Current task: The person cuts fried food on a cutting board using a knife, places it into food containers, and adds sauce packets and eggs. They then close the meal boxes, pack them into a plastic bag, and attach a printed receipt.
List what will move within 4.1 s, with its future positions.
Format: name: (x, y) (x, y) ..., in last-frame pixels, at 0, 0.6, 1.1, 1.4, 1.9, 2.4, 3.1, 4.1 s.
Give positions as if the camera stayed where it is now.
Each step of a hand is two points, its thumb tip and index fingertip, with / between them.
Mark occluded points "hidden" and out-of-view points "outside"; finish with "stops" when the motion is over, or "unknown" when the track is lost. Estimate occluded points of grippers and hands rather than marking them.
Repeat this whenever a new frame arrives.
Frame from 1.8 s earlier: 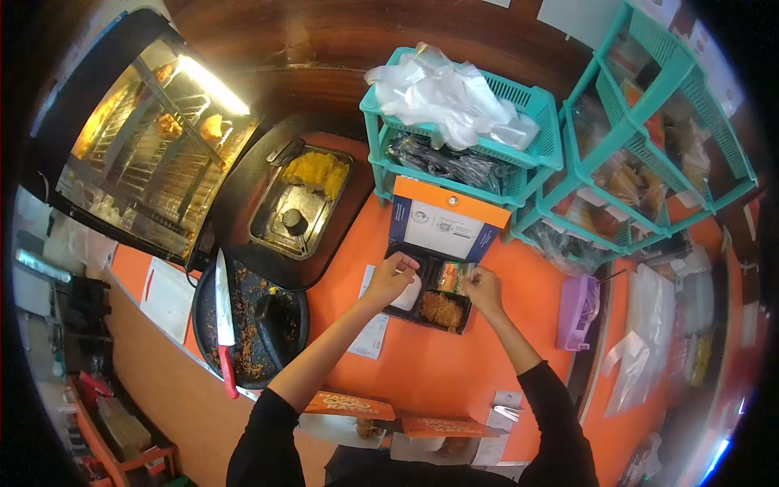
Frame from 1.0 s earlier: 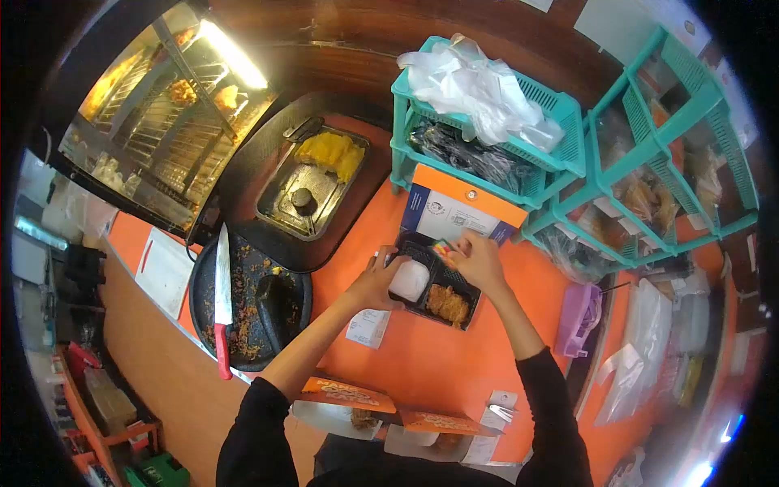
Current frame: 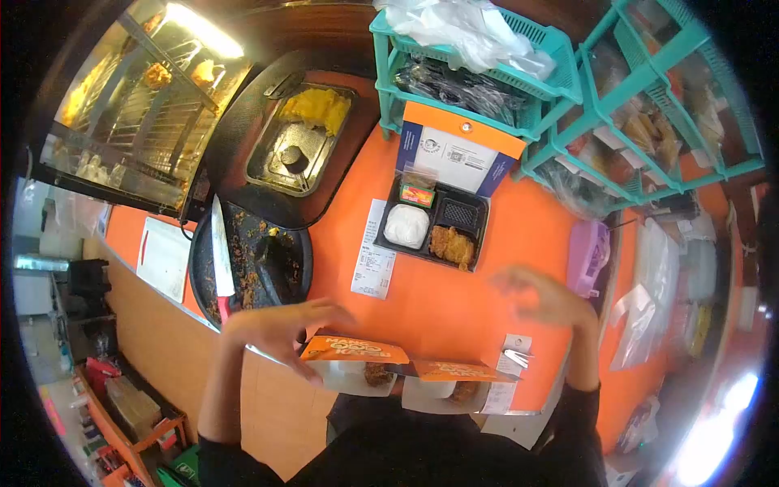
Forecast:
orange Mang Katsu meal box: (355, 365) (364, 361) (378, 349) (373, 330) stops
orange Mang Katsu meal box: (448, 385) (456, 370) (468, 359) stops
left hand: (331, 365)/(356, 323) (340, 335)/(351, 331) (366, 370)/(356, 349) (372, 356)/(348, 331) (440, 373)/(454, 345) (489, 415)/(502, 396) (489, 412)/(500, 387) (517, 416)/(508, 417)
right hand: (504, 313)/(494, 282) (496, 361)/(499, 354) (552, 389)/(556, 382) (531, 394)/(531, 389) (511, 388)/(520, 369) (501, 409)/(523, 383) (512, 405)/(529, 393) (582, 196)/(585, 185)

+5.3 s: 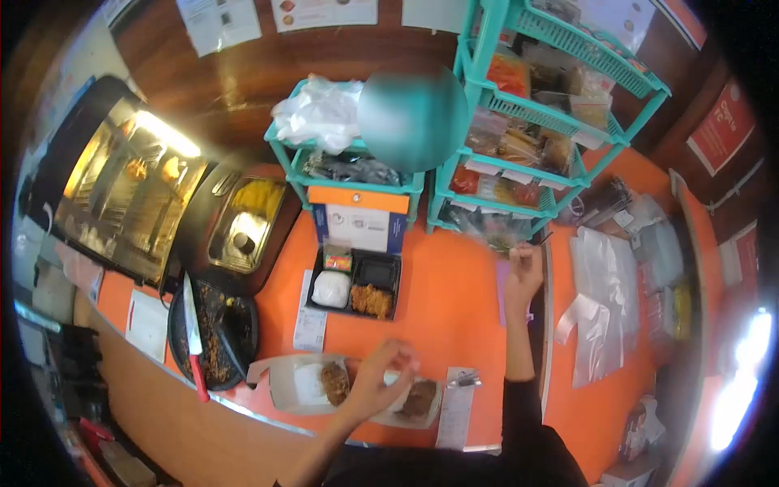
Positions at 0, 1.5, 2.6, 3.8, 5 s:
orange Mang Katsu meal box: (308, 384) (308, 384) (308, 384) (303, 382) (281, 384)
dark translucent food warmer lid: (240, 228) (240, 228) (240, 228) (240, 228) (203, 158)
clear packet of green sauce: (500, 237) (394, 380) stops
left hand: (414, 365)/(413, 356) (319, 387)/(311, 372) (319, 403)/(331, 398) (298, 403)/(292, 381) (153, 184)/(172, 192)
right hand: (509, 251)/(516, 255) (574, 92)/(570, 82) (494, 184)/(500, 177) (404, 408)/(409, 391) (243, 252)/(234, 231)

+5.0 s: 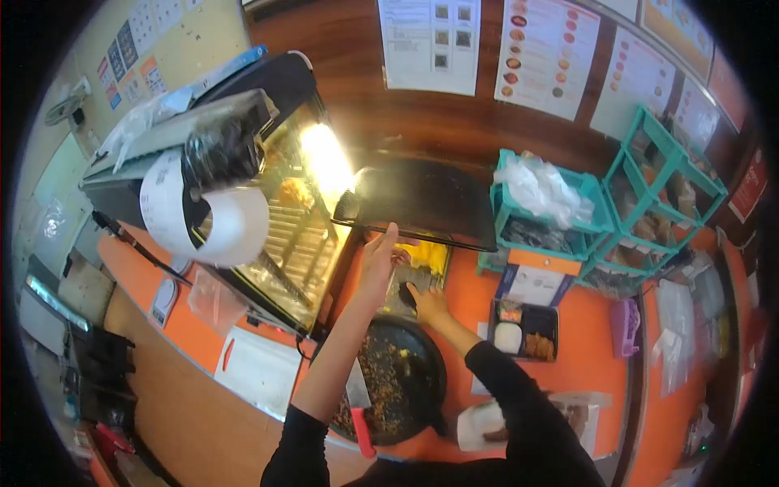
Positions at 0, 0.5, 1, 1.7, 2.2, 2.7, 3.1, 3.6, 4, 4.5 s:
dark translucent food warmer lid: (420, 203) (432, 183) (432, 179) (433, 179) (433, 179) (436, 183) (436, 184) (434, 184) (438, 181) (441, 180)
small black serving scoop: (408, 295) (408, 287) (415, 257) (411, 305) (423, 296) (491, 426) (490, 428) (462, 432) (477, 431) (498, 330)
portion of scrambled egg: hidden hidden hidden hidden (420, 298) (485, 429) (469, 419) stops
left hand: (391, 222)/(409, 235) (406, 178)/(409, 156) (406, 161)/(408, 143) (407, 157)/(408, 139) (407, 152)/(410, 137) (408, 144)/(414, 127) (406, 142)/(412, 126) (406, 143)/(412, 126) (403, 139)/(408, 122) (418, 146)/(417, 127)
right hand: (416, 302)/(407, 281) (413, 298)/(407, 276) (415, 268)/(420, 248) (416, 306)/(415, 299) (433, 284)/(441, 294) (504, 432)/(496, 432) (490, 442)/(502, 425) (467, 441)/(474, 429) (478, 438)/(485, 430) (511, 342)/(511, 333)

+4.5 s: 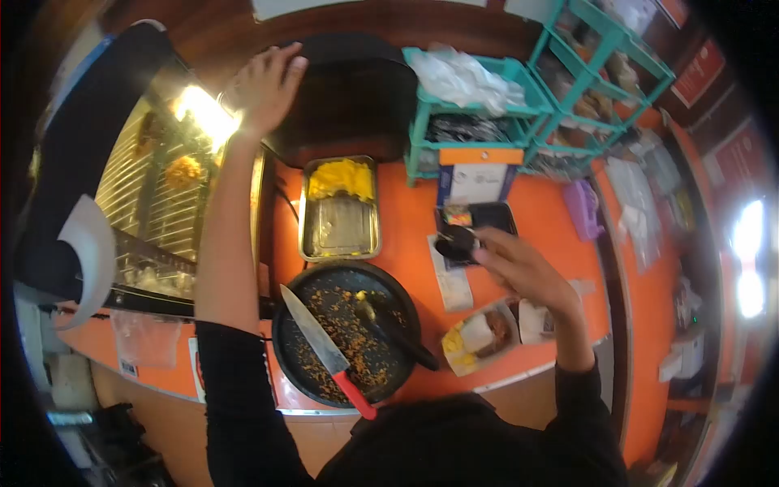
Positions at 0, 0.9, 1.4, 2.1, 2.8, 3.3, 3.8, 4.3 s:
dark translucent food warmer lid: (341, 97) (324, 84) (327, 86) (356, 103) (357, 103) (345, 93) (330, 82) (325, 89)
small black serving scoop: (456, 243) (357, 226) (355, 236) (539, 320) (520, 320) (470, 204) (351, 184) (352, 251)
portion of scrambled egg: hidden (350, 226) (352, 236) (528, 322) (524, 323) stops
right hand: (477, 256)/(472, 243) (362, 235)/(361, 211) (362, 225)/(374, 230) (538, 329)/(548, 318) (528, 328)/(530, 323) (497, 216)/(487, 196) (353, 202)/(350, 175) (359, 249)/(357, 239)

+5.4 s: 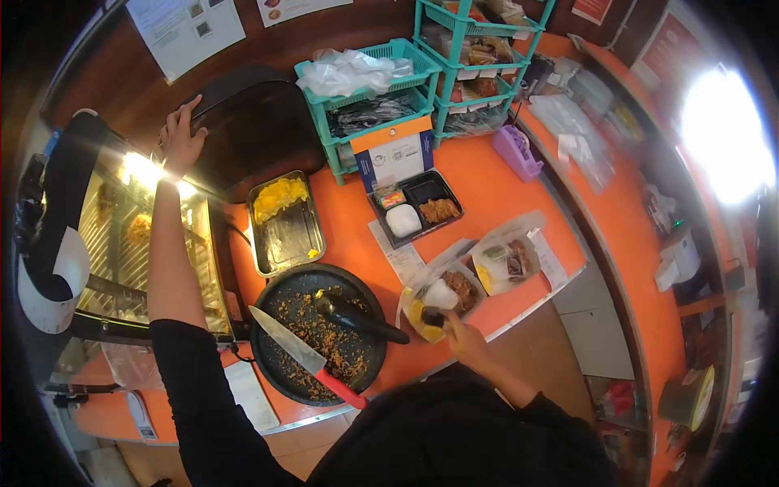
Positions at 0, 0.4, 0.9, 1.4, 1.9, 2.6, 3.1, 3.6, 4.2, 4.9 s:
orange Mang Katsu meal box: (506, 262) (506, 262) (506, 262) (506, 262) (501, 260) (512, 275) (496, 287) (505, 285) stops
dark translucent food warmer lid: (253, 131) (251, 134) (247, 135) (259, 176) (286, 221) stops
small black serving scoop: (433, 317) (436, 297) (442, 331) (310, 246) (291, 225) stops
left hand: (200, 129)/(198, 97) (198, 132)/(197, 107) (198, 136)/(197, 110) (239, 232)/(228, 196) (296, 306)/(287, 275) (539, 325)/(532, 312) (510, 314)/(495, 317) (503, 303)/(494, 293) (509, 304)/(501, 309) (502, 278)/(495, 277)
right hand: (445, 327)/(445, 312) (456, 311)/(453, 297) (458, 348)/(454, 326) (311, 257)/(311, 242) (522, 253)/(526, 240) (559, 313)/(549, 283) (531, 278)/(540, 273) (547, 269)/(545, 263) (544, 259)/(540, 239) (530, 245)/(528, 243)

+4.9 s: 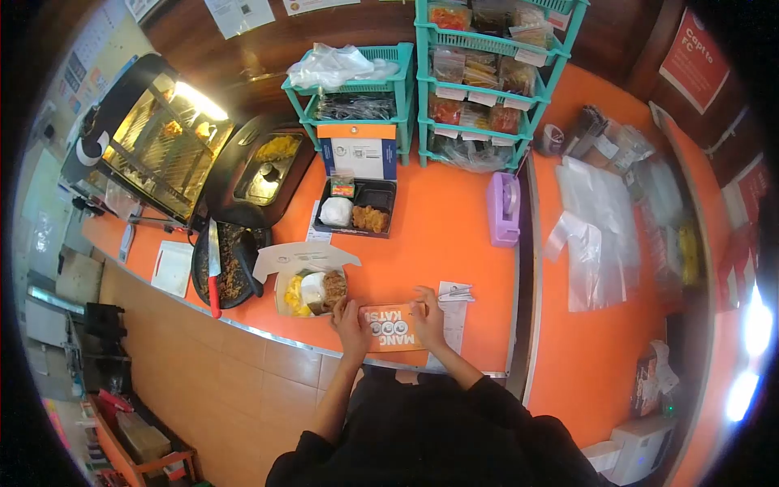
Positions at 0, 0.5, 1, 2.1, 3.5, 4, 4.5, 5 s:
orange Mang Katsu meal box: (310, 289) (310, 289) (310, 289) (310, 289) (359, 302) stops
orange Mang Katsu meal box: (392, 329) (388, 322) (386, 309) (429, 226) stops
left hand: (367, 311)/(363, 305) (422, 306)/(416, 306) (411, 322)/(393, 287) (340, 249)/(322, 249) (331, 325)/(321, 318) (323, 304)/(311, 297) stops
right hand: (412, 301)/(414, 298) (514, 223)/(514, 225) (511, 242)/(510, 244) (444, 244)/(445, 242) (393, 296)/(401, 293) (382, 291)/(389, 265) (385, 292)/(389, 281) (366, 266)/(365, 259)

